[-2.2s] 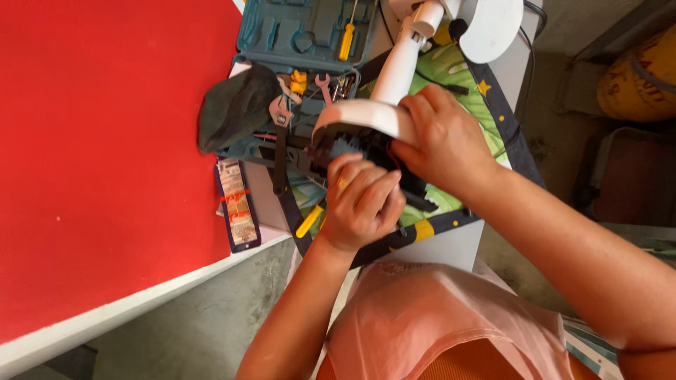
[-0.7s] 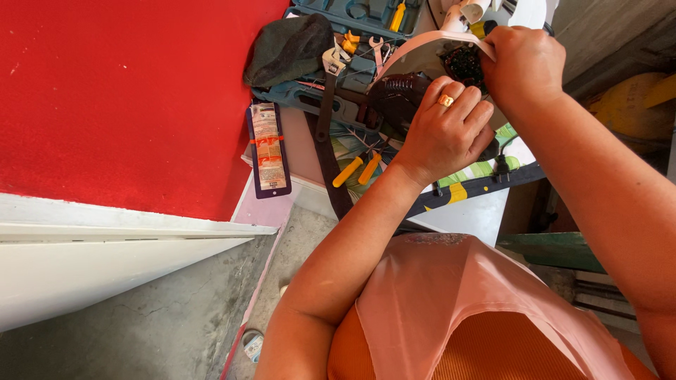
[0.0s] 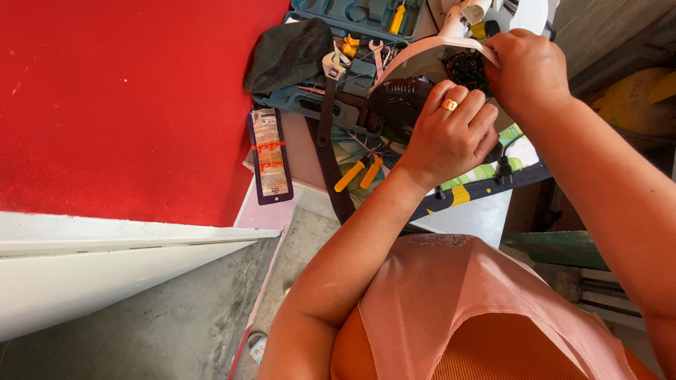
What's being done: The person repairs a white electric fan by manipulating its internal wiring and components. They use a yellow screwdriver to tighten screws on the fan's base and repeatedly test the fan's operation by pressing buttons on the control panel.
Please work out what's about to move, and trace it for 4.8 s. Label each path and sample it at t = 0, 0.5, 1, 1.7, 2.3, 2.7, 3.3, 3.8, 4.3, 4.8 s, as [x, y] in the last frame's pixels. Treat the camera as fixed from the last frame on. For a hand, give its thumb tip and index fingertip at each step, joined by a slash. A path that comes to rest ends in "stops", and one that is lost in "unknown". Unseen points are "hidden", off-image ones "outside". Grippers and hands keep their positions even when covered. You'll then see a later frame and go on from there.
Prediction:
white electric fan: [452, 30] [451, 31] [456, 34] [461, 34] [468, 35] [473, 36] [495, 21] [473, 34] [462, 39] [462, 36]
black fan base cover: [423, 114] [425, 119] [425, 120] [424, 118] [427, 120] [430, 118] [474, 97] [469, 103] [457, 100] [447, 93]
left hand: [490, 119]/[488, 115] [491, 114]/[479, 112] [489, 114]/[479, 92] [468, 103]/[462, 67] [466, 105]/[451, 88] [467, 104]/[445, 90] [483, 93]/[483, 62] [469, 111]/[471, 83] [469, 116]/[471, 89] [468, 110]/[468, 81]
right hand: [490, 60]/[493, 55] [485, 64]/[488, 58] [490, 84]/[488, 51] [481, 97]/[481, 55] [490, 100]/[486, 57] [493, 105]/[489, 59] [491, 89]/[489, 53] [480, 114]/[467, 75] [481, 118]/[466, 77] [467, 118]/[466, 69]

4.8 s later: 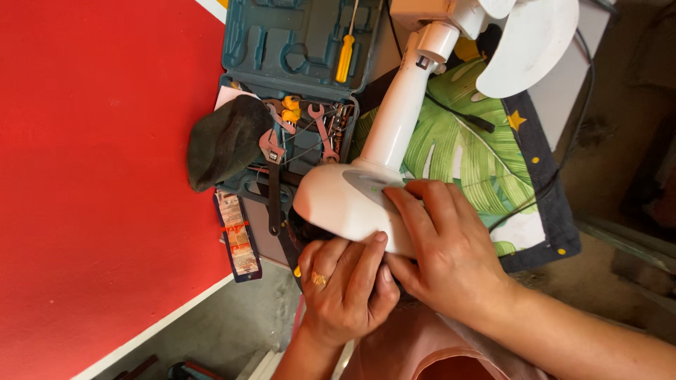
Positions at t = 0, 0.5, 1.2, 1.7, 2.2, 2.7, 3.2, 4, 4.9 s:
white electric fan: [395, 125] [375, 174] [388, 146] [396, 91] [402, 110] [398, 114] [400, 114] [398, 137] [439, 145]
black fan base cover: [349, 248] [333, 287] [359, 236] [353, 238] [350, 256] [360, 248] [360, 247] [362, 259] [390, 308]
left hand: [383, 263]/[379, 231] [374, 295]/[368, 270] [395, 231]/[389, 169] [394, 241]/[386, 233] [383, 268]/[380, 220] [397, 243]/[396, 168] [388, 242]/[393, 179] [397, 260]/[385, 238] [405, 264]/[413, 261]
right hand: [396, 251]/[394, 187] [414, 231]/[401, 187] [428, 185]/[420, 166] [472, 121]/[464, 113] [430, 137]/[464, 136] [430, 140]/[457, 144] [455, 146]/[459, 147] [456, 199]/[452, 165] [454, 202]/[458, 164]

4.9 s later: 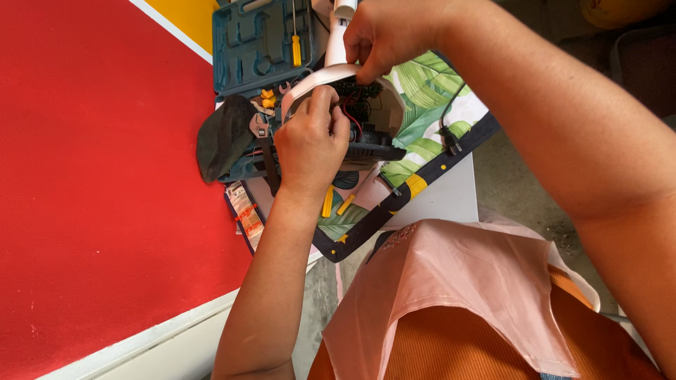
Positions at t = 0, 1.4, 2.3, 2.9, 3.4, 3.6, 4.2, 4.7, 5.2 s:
white electric fan: [338, 51] [334, 53] [328, 57] stops
left hand: [340, 107]/[336, 91] [371, 111]/[343, 79] [377, 112]/[338, 74] [374, 110]/[347, 78] [374, 107]/[345, 79] [375, 107]/[352, 76] [371, 106]/[351, 90] [373, 105]/[351, 87] [376, 114]/[357, 92]

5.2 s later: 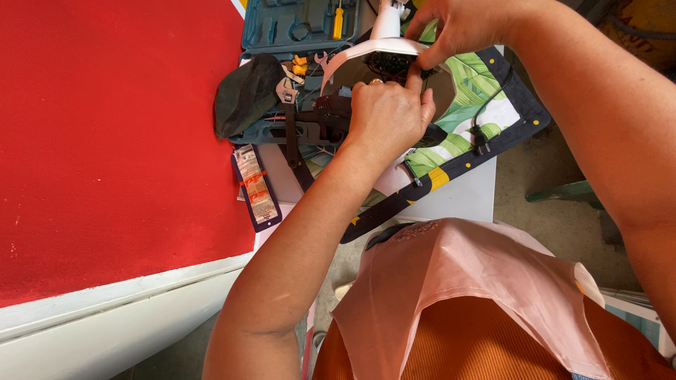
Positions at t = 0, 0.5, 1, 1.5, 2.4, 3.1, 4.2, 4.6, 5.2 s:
left hand: [428, 92]/[412, 68] [428, 93]/[411, 68] [429, 92]/[410, 77] [428, 92]/[410, 73] [424, 83]/[404, 46] [423, 83]/[403, 55] [423, 91]/[397, 43] [419, 94]/[395, 66] [420, 92]/[397, 44]
right hand: [420, 69]/[414, 33] [421, 69]/[413, 33] [421, 73]/[407, 34] [422, 70]/[404, 38] [426, 61]/[392, 28] [423, 66]/[403, 29] [425, 69]/[403, 33] [420, 74]/[404, 36] [419, 71]/[396, 41]

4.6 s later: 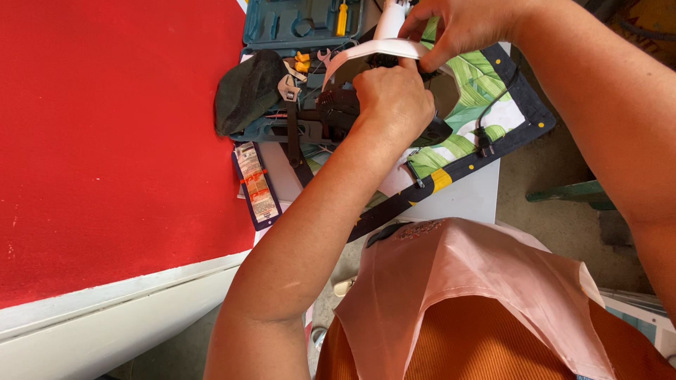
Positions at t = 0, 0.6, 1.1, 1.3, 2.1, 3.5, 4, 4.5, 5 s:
white electric fan: [389, 27] [390, 27] [391, 27] [391, 26] [371, 35] [373, 31] [391, 4] [393, 8] [395, 17]
black fan base cover: [382, 118] [383, 116] [383, 116] [384, 114] [359, 121] [369, 120] [390, 81] [401, 73] [403, 78]
left hand: [421, 93]/[397, 64] [422, 91]/[400, 43] [416, 91]/[407, 84] [422, 82]/[405, 79] [421, 104]/[408, 105] [423, 106]/[407, 104] [411, 72]/[400, 50] [409, 79]/[401, 59] [416, 84]/[407, 69]
right hand: [423, 73]/[406, 34] [422, 70]/[399, 39] [417, 75]/[406, 32] [417, 72]/[403, 31] [419, 52]/[413, 43] [415, 81]/[409, 52] [420, 52]/[416, 42] [411, 54]/[399, 47] [416, 60]/[400, 53]

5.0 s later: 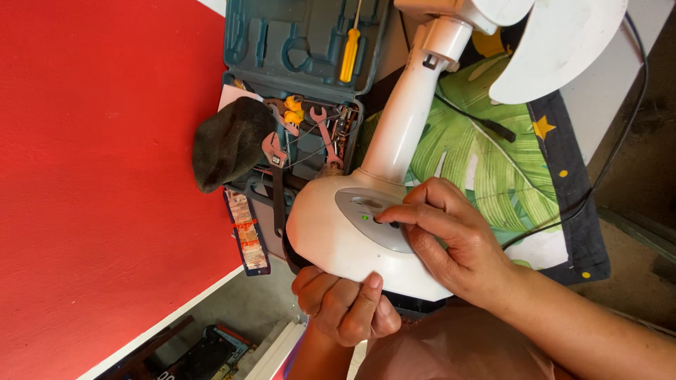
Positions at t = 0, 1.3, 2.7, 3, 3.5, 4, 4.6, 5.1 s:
white electric fan: [401, 129] [407, 129] [399, 161] [400, 171] [405, 173] [399, 186] [373, 219] [362, 249]
black fan base cover: [364, 290] [372, 286] [366, 294] [363, 298] [366, 293] [362, 301] [346, 323] [342, 312]
left hand: [382, 297]/[375, 279] [381, 291]/[375, 274] [382, 283]/[377, 274] [384, 284]/[375, 280] [378, 279]/[371, 275] [379, 282]/[371, 279] [378, 307]/[363, 301] [379, 303]/[365, 302]
right hand: [407, 229]/[385, 216] [425, 243]/[401, 222] [398, 253]/[384, 225] [400, 255]/[385, 224] [415, 258]/[399, 233] [409, 261]/[399, 234] [409, 253]/[401, 229] outside

